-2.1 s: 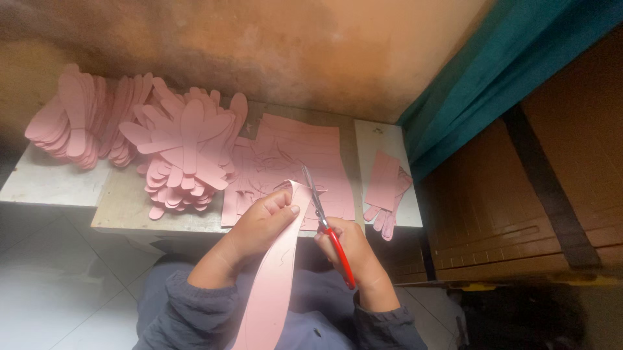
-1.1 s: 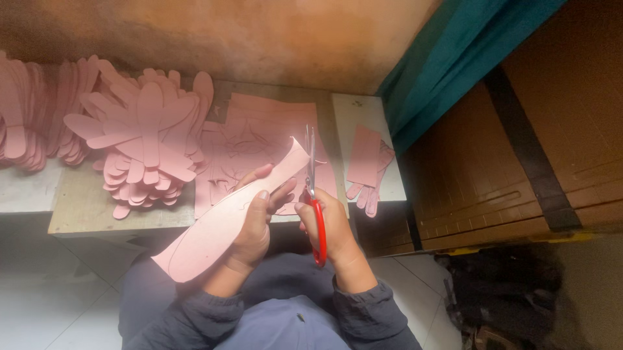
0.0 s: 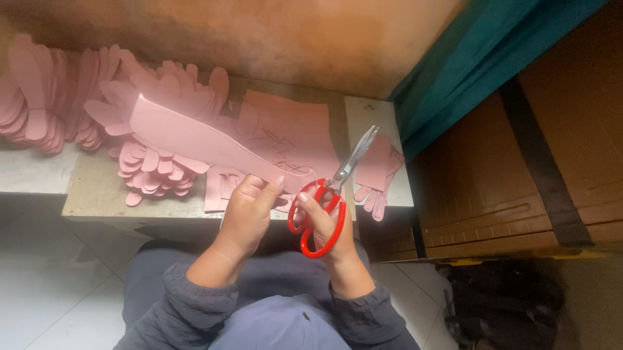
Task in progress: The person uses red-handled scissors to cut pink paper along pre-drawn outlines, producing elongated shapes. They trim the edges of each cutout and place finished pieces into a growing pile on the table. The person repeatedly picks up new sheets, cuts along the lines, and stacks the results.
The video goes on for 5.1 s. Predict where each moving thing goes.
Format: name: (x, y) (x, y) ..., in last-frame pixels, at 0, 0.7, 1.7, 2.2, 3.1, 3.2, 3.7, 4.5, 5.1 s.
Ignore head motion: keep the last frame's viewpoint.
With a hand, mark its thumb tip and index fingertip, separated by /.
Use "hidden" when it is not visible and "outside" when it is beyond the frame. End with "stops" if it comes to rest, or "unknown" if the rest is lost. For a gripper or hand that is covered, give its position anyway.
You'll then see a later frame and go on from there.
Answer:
red-handled scissors: (332, 190) (294, 213) (303, 216) (304, 221) (302, 218) (302, 217) (300, 219) (296, 215) (295, 205)
elongated pink paper cutout: (220, 148) (206, 132) (205, 128) (220, 116) (263, 105) (264, 104) (265, 106) (269, 115) (270, 120)
left hand: (281, 179)/(288, 179) (267, 167)/(275, 165) (276, 172)/(282, 172) (273, 174)/(281, 173) (281, 172)/(272, 188) (281, 173)/(272, 187) (278, 171)/(270, 185) (280, 172)/(276, 190) (281, 172)/(290, 182)
right hand: (303, 197)/(304, 201) (280, 225)/(279, 224) (292, 224)/(294, 226) (297, 231)/(300, 233) (289, 227)/(287, 227) (290, 227)/(289, 228) (290, 228)/(292, 235) (288, 225)/(291, 236) (286, 218)/(287, 224)

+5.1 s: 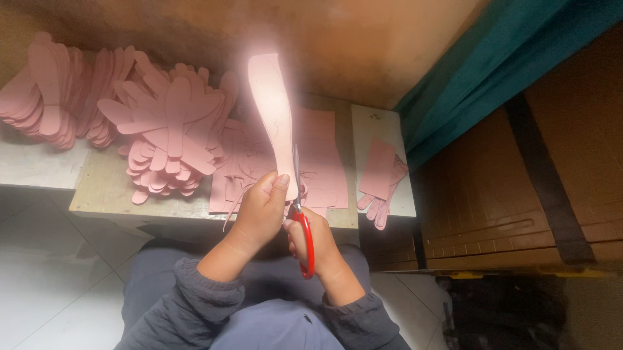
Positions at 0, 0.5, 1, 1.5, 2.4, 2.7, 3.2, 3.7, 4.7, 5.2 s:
red-handled scissors: (298, 210) (316, 191) (298, 222) (303, 219) (304, 219) (302, 218) (301, 217) (306, 214) (318, 212) (317, 211)
elongated pink paper cutout: (277, 125) (281, 127) (262, 184) (276, 221) (283, 220) (282, 220) (282, 219) (287, 223) (289, 237) (288, 235)
left hand: (286, 177)/(295, 187) (285, 180)/(287, 193) (249, 161)/(258, 157) (274, 186)/(279, 174) (277, 185)/(280, 175) (276, 182)/(280, 178) (275, 182)/(277, 183) (283, 187)/(286, 183) (295, 199)/(303, 191) (293, 196)/(300, 189)
right hand: (288, 223)/(290, 229) (293, 200)/(292, 201) (284, 240)/(287, 231) (290, 234)/(285, 227) (296, 229)/(290, 232) (295, 226)/(291, 236) (293, 222)/(292, 235) (295, 218)/(293, 226) (306, 220)/(301, 218) (308, 218)/(305, 229)

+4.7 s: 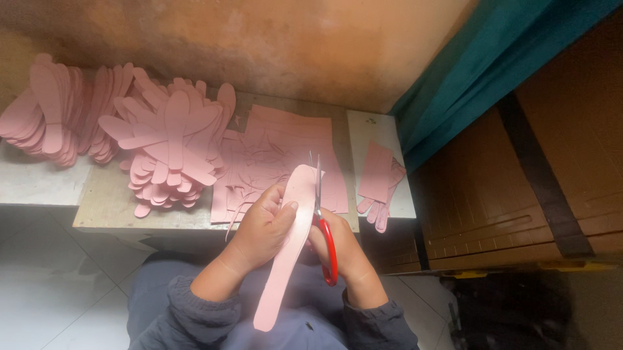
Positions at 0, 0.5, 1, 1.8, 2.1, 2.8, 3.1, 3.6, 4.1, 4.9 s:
red-handled scissors: (319, 218) (318, 217) (323, 217) (322, 219) (331, 208) (332, 213) (321, 247) (311, 241) (309, 238) (304, 244)
elongated pink paper cutout: (291, 243) (290, 242) (283, 249) (258, 247) (266, 220) (279, 188) (278, 190) (274, 189) (271, 186) (266, 187)
left hand: (296, 205)/(303, 198) (293, 203)/(300, 195) (294, 211)/(302, 207) (278, 211)/(287, 210) (266, 183)/(271, 180) (274, 190)/(276, 187) (279, 200)/(277, 182) (277, 198)/(273, 180) (273, 196)/(271, 179) (269, 193)/(266, 180)
right hand: (307, 226)/(303, 224) (310, 224)/(306, 235) (313, 226)/(311, 233) (315, 228)/(319, 238) (313, 213)/(308, 220) (310, 234)/(305, 228) (293, 266)/(293, 255) (295, 268)/(300, 254) (294, 260)/(299, 259) (289, 250)/(299, 261)

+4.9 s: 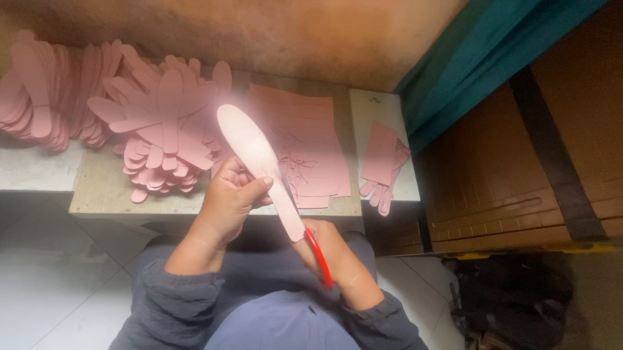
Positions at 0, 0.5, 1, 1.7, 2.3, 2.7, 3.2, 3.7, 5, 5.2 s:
red-handled scissors: (306, 228) (308, 225) (321, 242) (317, 239) (330, 259) (324, 259) (332, 271) (334, 267) (303, 198) (303, 197)
elongated pink paper cutout: (265, 171) (276, 183) (278, 179) (274, 179) (276, 189) (275, 186) (284, 197) (283, 197) (279, 188) (278, 188)
left hand: (269, 178)/(266, 164) (274, 187)/(276, 175) (280, 187)/(284, 179) (276, 185)/(281, 178) (275, 184)/(280, 180) (273, 181)/(277, 175) (281, 189)/(290, 185) (278, 189)/(284, 184) (278, 183)/(283, 180) (277, 182)/(283, 179)
right hand: (290, 235)/(300, 246) (286, 240)/(296, 243) (298, 235)/(301, 246) (297, 233)/(303, 243) (302, 239)/(308, 245) (300, 232)/(306, 244) (300, 232)/(303, 238) (304, 236)/(305, 241) (295, 212)/(294, 217) (293, 209)/(294, 216)

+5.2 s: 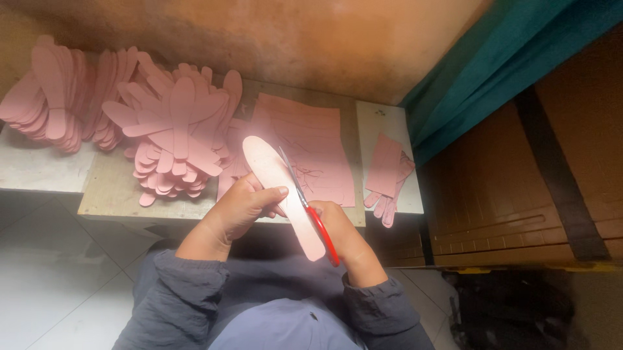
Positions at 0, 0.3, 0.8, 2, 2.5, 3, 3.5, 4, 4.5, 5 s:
red-handled scissors: (308, 206) (324, 197) (330, 211) (372, 194) (351, 205) (315, 222) (312, 229) (308, 233) stops
elongated pink paper cutout: (284, 196) (285, 190) (282, 189) (304, 186) (292, 179) (283, 167) (281, 169) (273, 167) stops
left hand: (283, 190)/(289, 188) (282, 186)/(286, 178) (264, 170)/(282, 180) (281, 195)/(289, 181) (279, 181)/(232, 139) (280, 176)/(284, 168) (280, 178)/(283, 170) (274, 175)/(274, 170) stops
right hand: (298, 217)/(298, 225) (312, 203)/(307, 209) (304, 232)/(302, 214) (357, 194)/(341, 189) (323, 212)/(321, 206) (303, 245)/(300, 235) (299, 248)/(298, 239) (299, 253)/(305, 252) (303, 247)/(307, 253) (304, 246)/(308, 252)

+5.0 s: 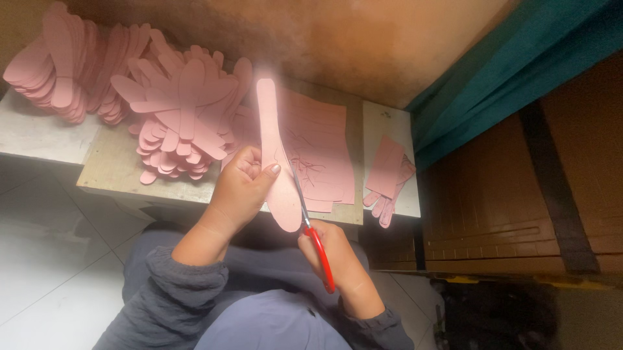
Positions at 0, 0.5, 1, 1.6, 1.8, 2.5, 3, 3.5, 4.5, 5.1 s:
red-handled scissors: (308, 226) (309, 225) (308, 223) (314, 223) (316, 222) (317, 222) (317, 224) (323, 235) (333, 263) (336, 277)
elongated pink paper cutout: (275, 157) (285, 165) (283, 164) (292, 176) (293, 174) (296, 178) (294, 177) (295, 196) (297, 207) (296, 203)
left hand: (277, 166)/(276, 163) (285, 173)/(284, 170) (284, 172)/(285, 169) (293, 184)/(293, 180) (292, 181)/(293, 178) (294, 185)/(296, 182) stops
right hand: (301, 238)/(305, 244) (303, 235)/(304, 244) (301, 233)/(303, 238) (303, 228)/(302, 240) (304, 232)/(301, 237) (304, 229)/(300, 233) (305, 228)/(302, 238) (303, 241)/(297, 237) (301, 242)/(297, 239) (303, 231)/(293, 227)

